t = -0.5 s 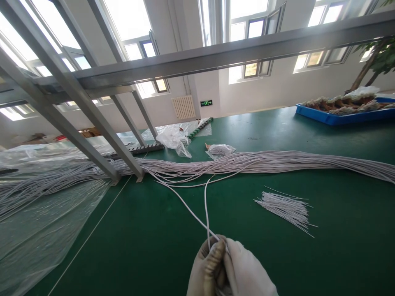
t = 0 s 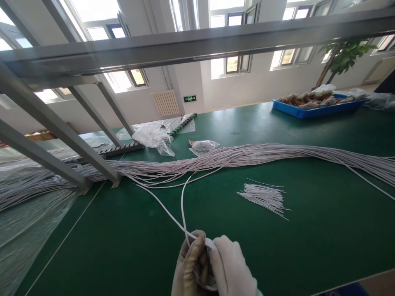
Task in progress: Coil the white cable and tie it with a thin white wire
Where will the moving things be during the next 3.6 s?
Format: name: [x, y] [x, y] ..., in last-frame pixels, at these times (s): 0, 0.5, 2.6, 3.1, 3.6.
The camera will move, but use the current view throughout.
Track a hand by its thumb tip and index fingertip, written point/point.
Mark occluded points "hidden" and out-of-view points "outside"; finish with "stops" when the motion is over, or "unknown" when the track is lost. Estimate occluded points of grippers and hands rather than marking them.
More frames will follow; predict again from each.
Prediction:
thin white tie wire: hidden hidden [260, 193] [239, 213] [228, 243]
right hand: [211, 244]/[208, 257] [217, 235]/[207, 256] [259, 193]/[258, 194] [240, 212]/[237, 212] [238, 234]/[228, 228]

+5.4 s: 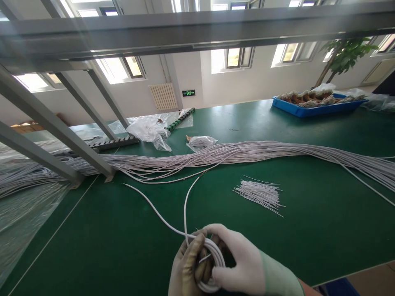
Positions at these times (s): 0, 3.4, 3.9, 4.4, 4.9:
coiled white cable: [211, 261] [210, 274] [208, 275] [200, 276] [209, 276]
thin white tie wire: [206, 258] [215, 254] [214, 251] [209, 258] [213, 255]
right hand: [211, 275]/[201, 234] [215, 251]/[223, 262] [216, 231]/[222, 246] [210, 263]/[204, 248] [215, 252]/[223, 265]

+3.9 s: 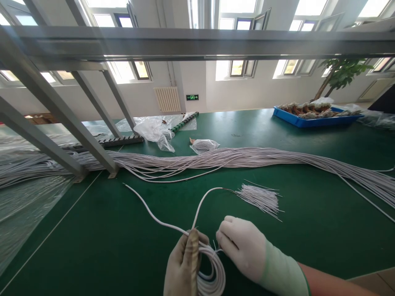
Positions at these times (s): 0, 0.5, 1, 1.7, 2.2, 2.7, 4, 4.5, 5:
coiled white cable: [211, 270] [204, 269] [212, 270] [209, 269] [209, 268] [213, 268] [205, 238] [207, 238] [213, 248]
left hand: [210, 241]/[206, 244] [192, 225]/[200, 232] [200, 234]/[207, 248] [198, 235]/[205, 248] [204, 239]/[203, 243] [196, 228]/[204, 244] [192, 233]/[196, 224] [201, 249]/[198, 238] [197, 224]/[204, 222]
right hand: [219, 229]/[224, 244] [213, 258]/[207, 244] [217, 249]/[224, 262] [214, 255]/[226, 265] [219, 256]/[214, 248] [218, 234]/[223, 249] [211, 252]/[209, 247] [203, 256]/[206, 245] [213, 258]/[205, 249]

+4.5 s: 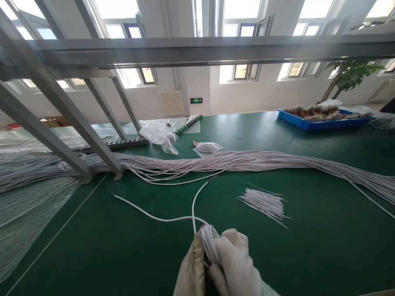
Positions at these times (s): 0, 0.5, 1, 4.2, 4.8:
coiled white cable: [210, 244] [216, 255] [206, 248] [214, 268] [210, 261]
thin white tie wire: hidden hidden hidden [201, 266] [213, 282]
left hand: [204, 256]/[200, 243] [200, 229]/[207, 227] [214, 229]/[212, 228] [201, 242]/[206, 237] [198, 244]/[202, 234]
right hand: [206, 263]/[208, 251] [216, 266]/[208, 255] [225, 258]/[213, 246] [221, 254]/[214, 252] outside/[203, 230]

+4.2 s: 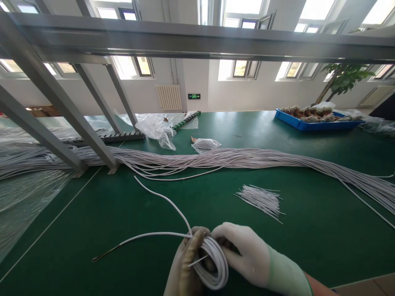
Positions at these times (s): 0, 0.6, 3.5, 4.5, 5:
coiled white cable: [212, 261] [208, 255] hidden [211, 263] [213, 269]
thin white tie wire: [199, 261] [211, 275] [218, 249] [217, 240] [222, 259]
right hand: [220, 248]/[212, 247] [210, 294]/[201, 225] [220, 249]/[216, 250] [227, 218]/[222, 225] [221, 259]/[218, 256]

